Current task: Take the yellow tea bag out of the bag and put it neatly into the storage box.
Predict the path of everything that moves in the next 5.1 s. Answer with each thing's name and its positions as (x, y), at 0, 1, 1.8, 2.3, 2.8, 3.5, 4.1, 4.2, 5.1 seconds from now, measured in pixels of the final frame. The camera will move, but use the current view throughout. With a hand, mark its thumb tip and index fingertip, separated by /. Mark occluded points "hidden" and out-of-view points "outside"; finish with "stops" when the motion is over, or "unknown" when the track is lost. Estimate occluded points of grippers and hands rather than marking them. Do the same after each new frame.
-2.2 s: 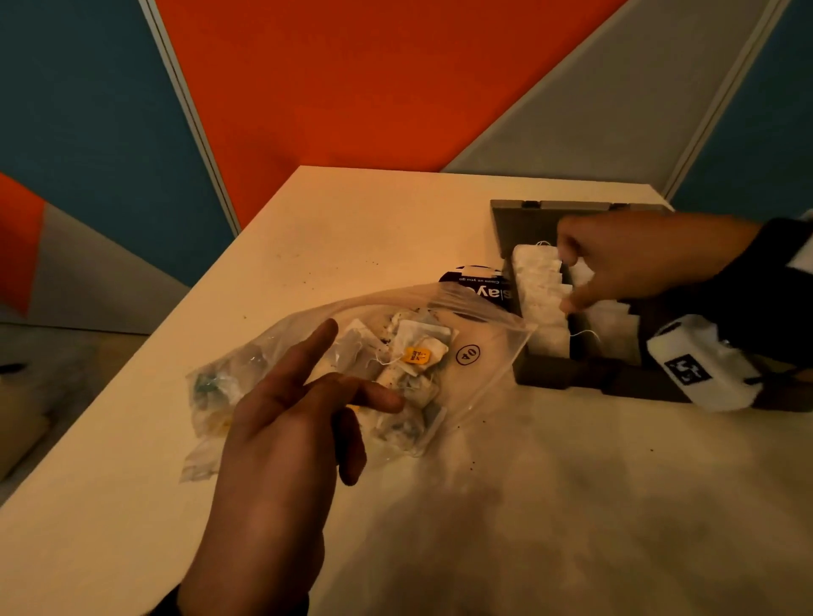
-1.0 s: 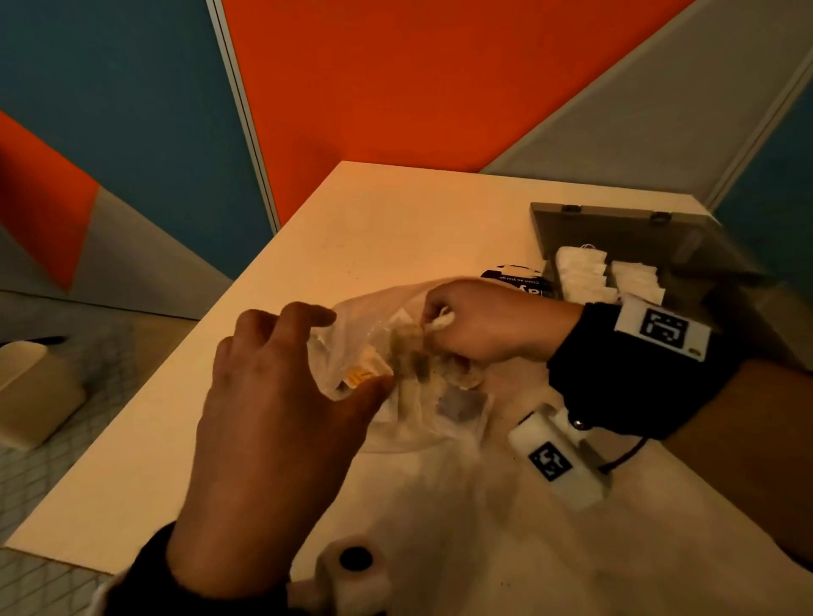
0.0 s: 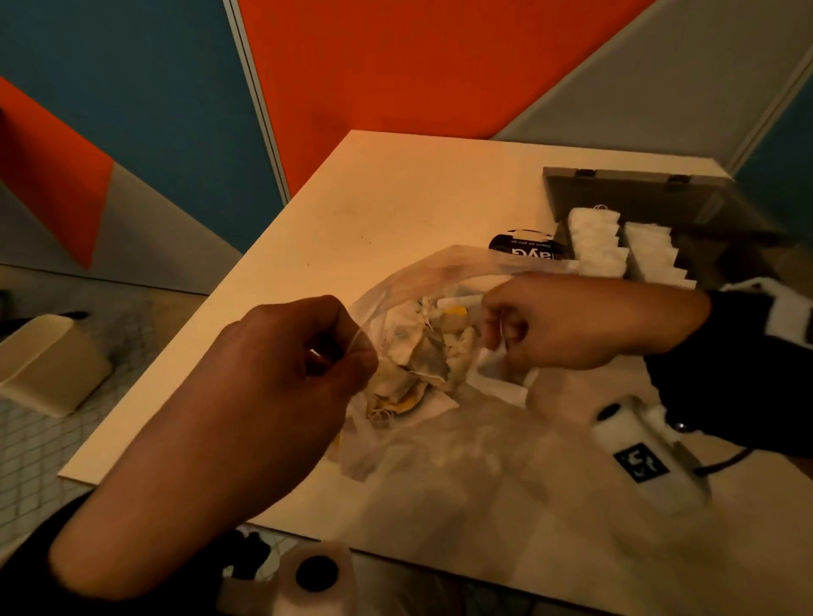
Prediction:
clear plastic zip bag of tea bags: (413, 356) (402, 361) (377, 364) (376, 374) (365, 375) (370, 368) (379, 377) (380, 380) (403, 388)
pair of white tea bags: hidden hidden (466, 344) (484, 387) (472, 385) (522, 384) (547, 401) (549, 409) (631, 442)
left hand: (375, 355)/(382, 363) (368, 386)/(375, 394) (562, 418)/(570, 420) (474, 356)/(458, 335) (450, 354)/(451, 361) (447, 334)/(464, 337) (519, 377)/(533, 366) (527, 385)/(541, 373) (597, 396)/(587, 438)
right hand: (491, 363)/(482, 349) (408, 414)/(387, 401) (456, 357)/(457, 367) (475, 384)/(479, 404) (496, 373)/(491, 382) (558, 375)/(551, 375) (558, 380)/(550, 377) (556, 383)/(553, 385) (629, 417)/(631, 418)

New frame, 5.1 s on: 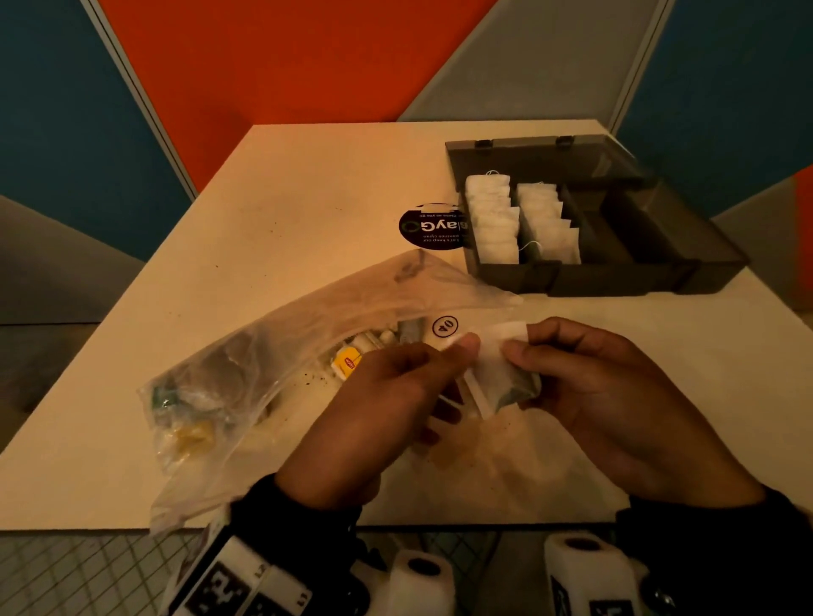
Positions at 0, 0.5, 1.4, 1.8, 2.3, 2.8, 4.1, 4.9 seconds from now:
clear plastic zip bag of tea bags: (299, 362) (299, 362) (344, 324) (340, 324) (328, 327) (323, 332) (264, 312) (209, 349)
pair of white tea bags: (499, 368) (489, 385) (574, 238) (563, 247) (558, 247) stops
left hand: (473, 336)/(478, 377) (480, 369)/(482, 383) (371, 306)/(364, 245) (364, 311)/(360, 251) (328, 327)/(327, 225) (350, 320)/(341, 226) (297, 337)/(282, 298) (145, 348)/(125, 360)
right hand: (506, 350)/(502, 349) (497, 361)/(492, 303) (573, 228)/(570, 226) (570, 264)/(564, 248) (554, 244)/(557, 220) (398, 368)/(364, 316) (289, 373)/(291, 331) (176, 424)/(155, 410)

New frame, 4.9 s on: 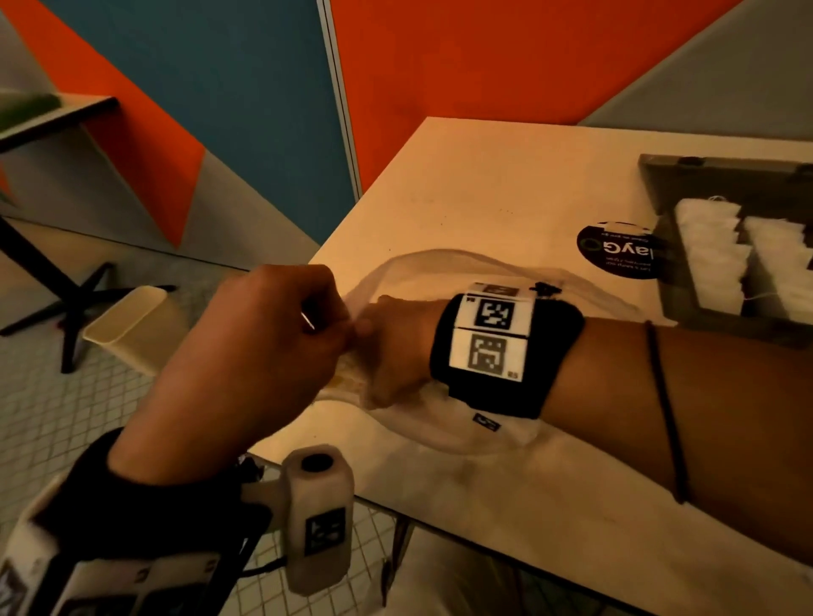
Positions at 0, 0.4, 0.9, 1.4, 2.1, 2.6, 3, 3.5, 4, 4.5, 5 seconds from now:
clear plastic zip bag of tea bags: (413, 337) (434, 342) (486, 346) (483, 351) (477, 337) (469, 346) (460, 351) stops
white tea bag: hidden hidden hidden hidden hidden (565, 372) (586, 350) (646, 382) (596, 384) (533, 416) (572, 415)
white tea bag: hidden hidden hidden hidden hidden hidden hidden (722, 435) (737, 402) (636, 354) (615, 388)
left hand: (372, 324)/(360, 333) (403, 310)/(381, 322) (470, 323)/(445, 337) (482, 329)/(452, 349) (467, 331)/(442, 346) (457, 316)/(437, 301) (716, 449)/(690, 448) (653, 412)/(649, 350) (572, 371)/(582, 406) (536, 403)/(525, 449) (575, 410)/(579, 441)
right hand: (359, 395)/(349, 378) (438, 397)/(397, 346) (517, 389)/(538, 293) (510, 382)/(515, 314) (586, 344)/(519, 289) (574, 370)/(560, 329) (581, 322)/(577, 317) (683, 364)/(664, 345) (725, 311)/(694, 283) (581, 285)/(574, 266) (613, 347)/(610, 333)

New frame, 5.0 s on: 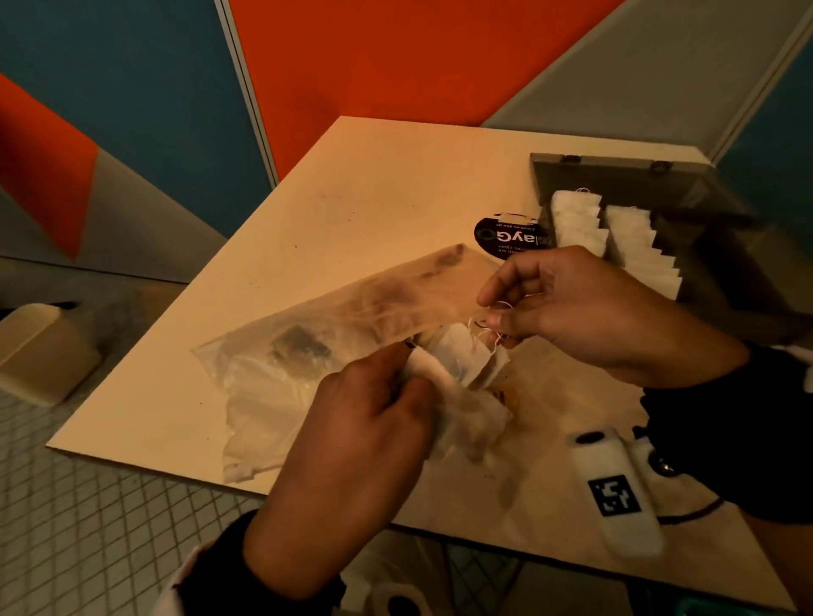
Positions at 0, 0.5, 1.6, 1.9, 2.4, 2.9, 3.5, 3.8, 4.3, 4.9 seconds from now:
white tea bag: (433, 381) (488, 378) (464, 419) (467, 410) (562, 410) (531, 400) (512, 408) (512, 380) (509, 380) (557, 387)
white tea bag: (467, 353) hidden (458, 344) (489, 336) (561, 361) (527, 348) (541, 341) (541, 341) (567, 339) (546, 371)
left hand: (431, 375)/(443, 405) (464, 338)/(486, 378) (450, 381)/(466, 397) (460, 378)/(474, 400) (532, 377)/(556, 406) (511, 370)/(533, 418) (492, 387)/(515, 404) (489, 362)/(510, 383) (484, 351)/(512, 371) (510, 336)/(550, 369)
right hand: (482, 321)/(477, 308) (493, 322)/(456, 345) (466, 338)/(478, 348) (497, 332)/(502, 340) (572, 325)/(553, 349) (541, 375)/(541, 391) (649, 309)/(644, 316) (592, 303)/(592, 315) (576, 340)/(569, 354) (547, 358)/(555, 389)

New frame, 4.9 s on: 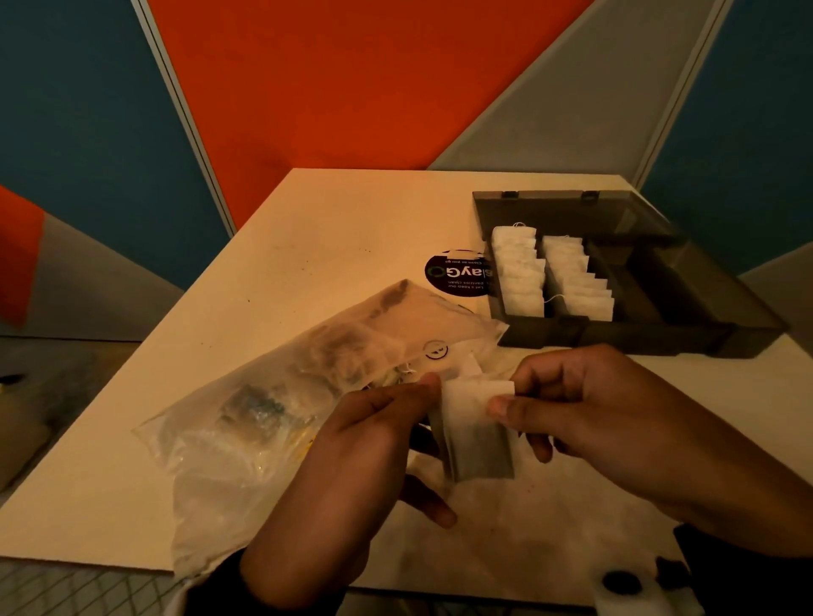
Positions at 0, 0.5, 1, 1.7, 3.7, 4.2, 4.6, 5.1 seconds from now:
clear plastic zip bag of tea bags: (305, 394) (305, 394) (305, 394) (305, 394) hidden hidden hidden (367, 394)
white tea bag: (479, 429) (500, 437) (625, 257) (594, 297) (584, 304) stops
white tea bag: (473, 413) (508, 416) (621, 258) (593, 294) (582, 293) stops
left hand: (444, 378)/(484, 407) (490, 426)/(526, 450) (464, 427)/(466, 393) (422, 405)/(403, 339) unknown
right hand: (482, 396)/(493, 426) (476, 445)/(459, 401) (631, 255)/(642, 262) (593, 307)/(609, 297) (459, 397)/(448, 374) (440, 414)/(462, 374) (442, 421)/(430, 363) (454, 406)/(427, 362)

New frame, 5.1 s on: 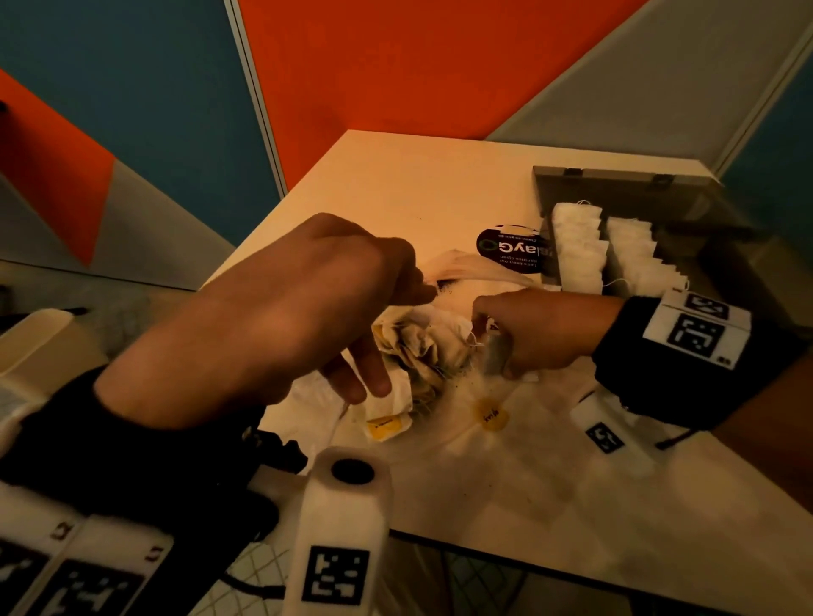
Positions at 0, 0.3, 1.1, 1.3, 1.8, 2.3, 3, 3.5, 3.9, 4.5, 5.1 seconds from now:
clear plastic zip bag of tea bags: (413, 356) (424, 384) (356, 343) stops
white tea bag: (493, 352) (500, 342) (497, 341) (503, 391) (431, 341) (397, 334) (447, 366) (430, 374) (420, 373) (442, 384) (520, 398)
white tea bag: hidden hidden hidden hidden hidden (451, 323) (456, 310) (435, 330) (429, 329) (462, 344) (521, 362)
left hand: (413, 306)/(402, 312) (492, 307)/(494, 284) (483, 354)/(479, 330) (537, 422)/(507, 334) (430, 316)/(434, 328) (385, 305)/(407, 311) (443, 337)/(443, 342) (422, 344)/(413, 369) (417, 339)/(412, 359) (428, 354)/(441, 368) (519, 383)/(528, 394)
right hand: (499, 378)/(475, 333) (478, 372)/(471, 353) (529, 372)/(522, 372) (519, 424)/(536, 425) (473, 344)/(464, 309) (464, 316)/(470, 337) (469, 310)/(457, 326) (467, 309)/(461, 341) (451, 349)/(452, 365) (496, 335)/(479, 350) (528, 376)/(532, 402)

